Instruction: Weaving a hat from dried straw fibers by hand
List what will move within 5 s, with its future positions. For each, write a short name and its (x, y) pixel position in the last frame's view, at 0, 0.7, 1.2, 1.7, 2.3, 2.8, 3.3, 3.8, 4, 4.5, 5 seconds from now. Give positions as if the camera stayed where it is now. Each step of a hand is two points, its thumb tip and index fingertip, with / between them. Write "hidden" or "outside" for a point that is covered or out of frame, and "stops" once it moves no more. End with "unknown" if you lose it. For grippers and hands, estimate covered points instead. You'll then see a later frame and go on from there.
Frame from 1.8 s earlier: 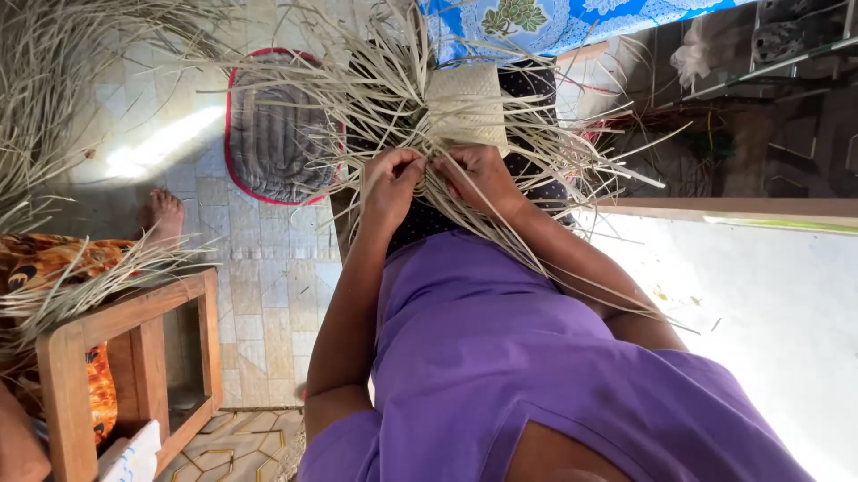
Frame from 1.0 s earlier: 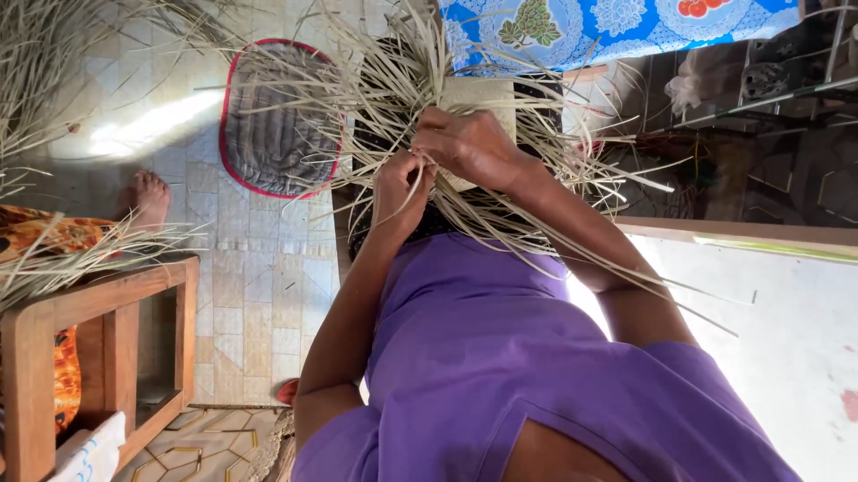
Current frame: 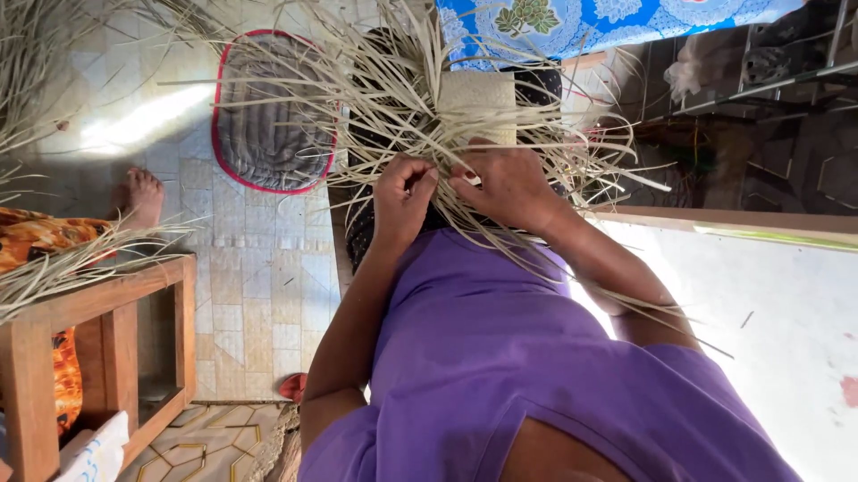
left hand: (432, 169)/(437, 172) (422, 161)/(430, 172) (428, 164)/(426, 169) (419, 151)/(422, 166) (428, 155)/(425, 174) (428, 159)/(423, 157) (426, 160)/(426, 157) (425, 150)/(428, 157) (429, 150)/(429, 167) (430, 146)/(428, 166) (435, 146)/(423, 183)
right hand: (456, 177)/(473, 184) (431, 166)/(431, 166) (439, 140)/(436, 139) (445, 185)/(459, 192) (455, 164)/(457, 179) (434, 157)/(433, 154) (435, 140)/(440, 146) (425, 121)/(421, 120) (449, 166)/(466, 171) (522, 192)/(519, 208) (449, 196)/(466, 197)

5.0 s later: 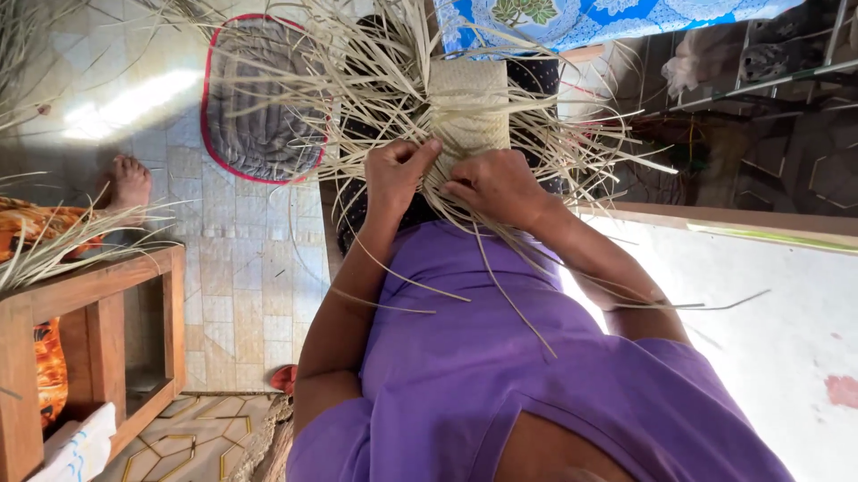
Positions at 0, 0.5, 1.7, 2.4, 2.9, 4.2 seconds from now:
left hand: (432, 135)/(420, 173) (437, 140)/(428, 145) (426, 134)/(430, 160) (419, 147)/(426, 151) (402, 170)/(404, 153) (411, 155)/(413, 154)
right hand: (445, 186)/(463, 188) (443, 140)/(434, 136) (350, 269)/(365, 267) (439, 153)/(469, 183) (430, 156)/(467, 187) (439, 147)/(445, 154)

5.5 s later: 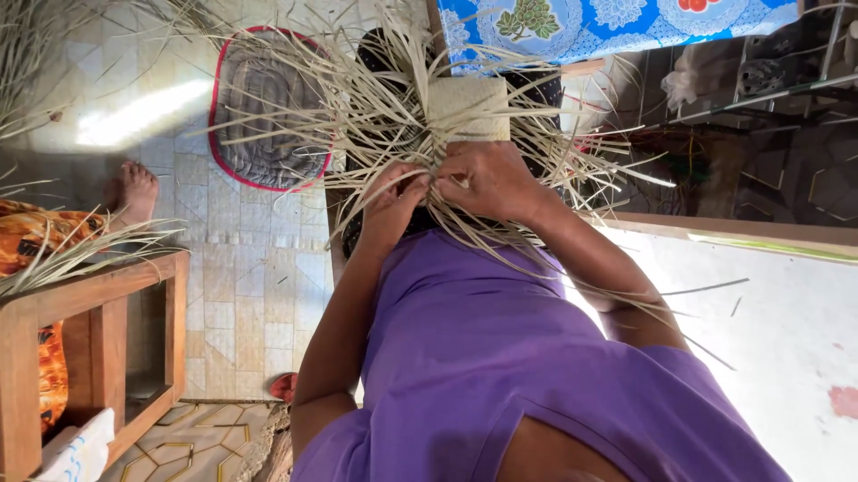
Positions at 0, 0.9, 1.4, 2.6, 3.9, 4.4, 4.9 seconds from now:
left hand: (427, 180)/(426, 180) (428, 173)/(435, 177) (421, 167)/(428, 169) (424, 163)/(426, 181) (423, 165)/(422, 164) (419, 160)/(417, 163) (419, 159)/(425, 170)
right hand: (435, 170)/(439, 181) (438, 170)/(458, 181) (428, 154)/(436, 149) (452, 177)/(459, 189) (433, 153)/(427, 144) (413, 124)/(414, 128) (597, 235)/(613, 233)

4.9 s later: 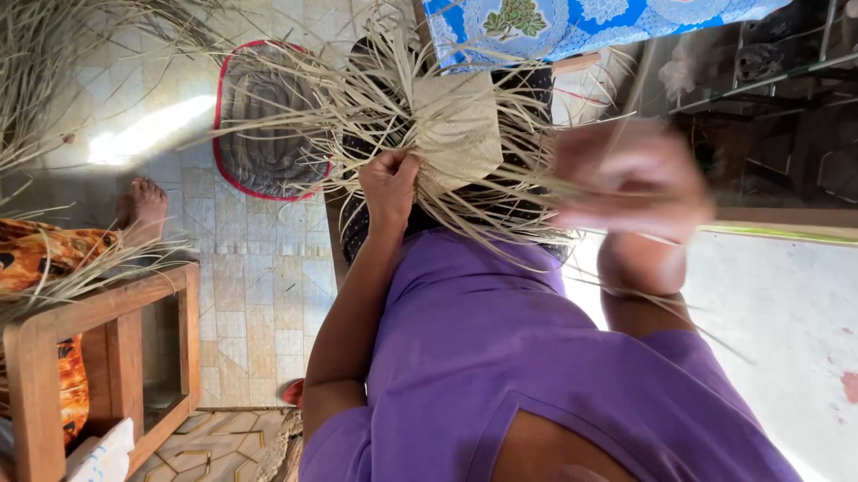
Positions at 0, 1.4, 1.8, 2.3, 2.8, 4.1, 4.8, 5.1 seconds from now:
partly woven straw hat: (452, 129) (503, 94) (472, 122) (482, 116) (472, 117) (466, 120) stops
left hand: (415, 155)/(421, 167) (459, 153)/(454, 135) (443, 131)/(426, 169) (449, 141)/(446, 161) (438, 142)/(426, 139) (425, 141)/(430, 160) (430, 150)/(435, 155) (423, 149)/(430, 161)
right hand: (590, 226)/(607, 223) (556, 111)/(558, 21) (509, 146)/(520, 118) (456, 141)/(447, 131) (452, 140)/(443, 133) (389, 326)/(352, 338) (480, 6)/outside (476, 18)/outside

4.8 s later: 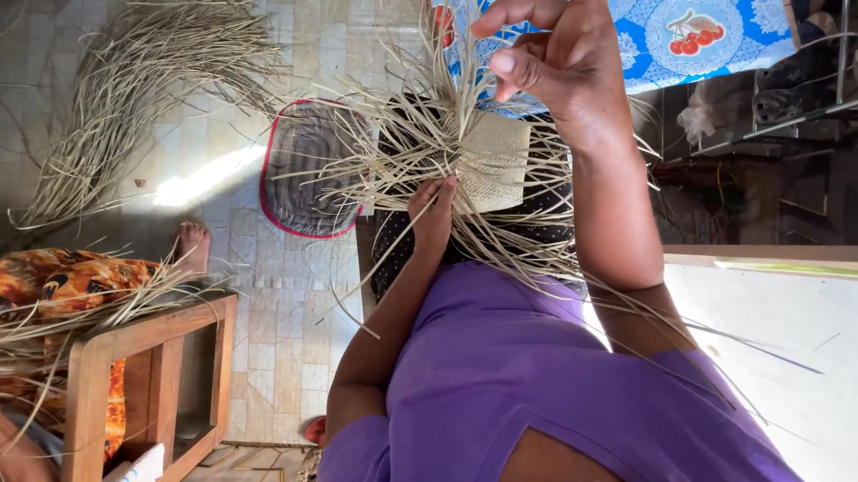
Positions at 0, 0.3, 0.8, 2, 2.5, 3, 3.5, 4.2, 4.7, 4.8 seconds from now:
right hand: (494, 62)/outside (491, 71)/outside (492, 191)/(512, 198) (462, 188)/(476, 218) (466, 189)/(463, 205) (465, 181)/(454, 177) (459, 182)/(455, 186) (473, 203)/(490, 212) (471, 205)/(485, 207) (474, 207)/(483, 209)

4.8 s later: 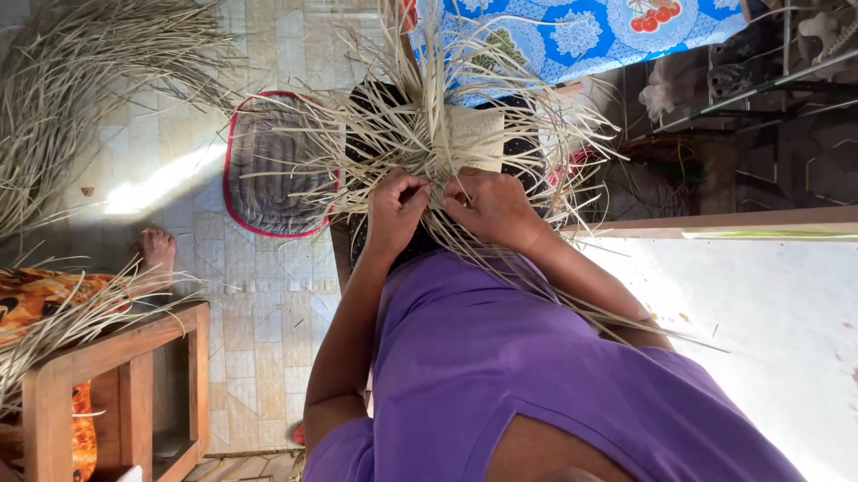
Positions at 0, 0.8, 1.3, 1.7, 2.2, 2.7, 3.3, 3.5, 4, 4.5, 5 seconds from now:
partly woven straw hat: (463, 155) (459, 151) (462, 156) (461, 156) (458, 155) (460, 155) (451, 150) (447, 146) (452, 151) (455, 153) (456, 160)
left hand: (422, 185)/(426, 189) (421, 180)/(426, 179) (419, 182)/(428, 190) (423, 180)/(428, 187) (421, 180)/(427, 190) (429, 180)/(429, 194) (411, 178)/(416, 178) (410, 175)/(414, 172) (419, 177)/(422, 176) (420, 182)/(425, 188) (419, 181)/(423, 188)
right hand: (443, 202)/(453, 203) (433, 183)/(453, 188) (435, 202)/(445, 204) (452, 196)/(468, 215) (444, 197)/(454, 198) (439, 179)/(436, 184) (435, 198)/(448, 182) (445, 181)/(448, 149) (425, 171)/(437, 169) (427, 162)/(423, 161) (442, 206)/(459, 214)

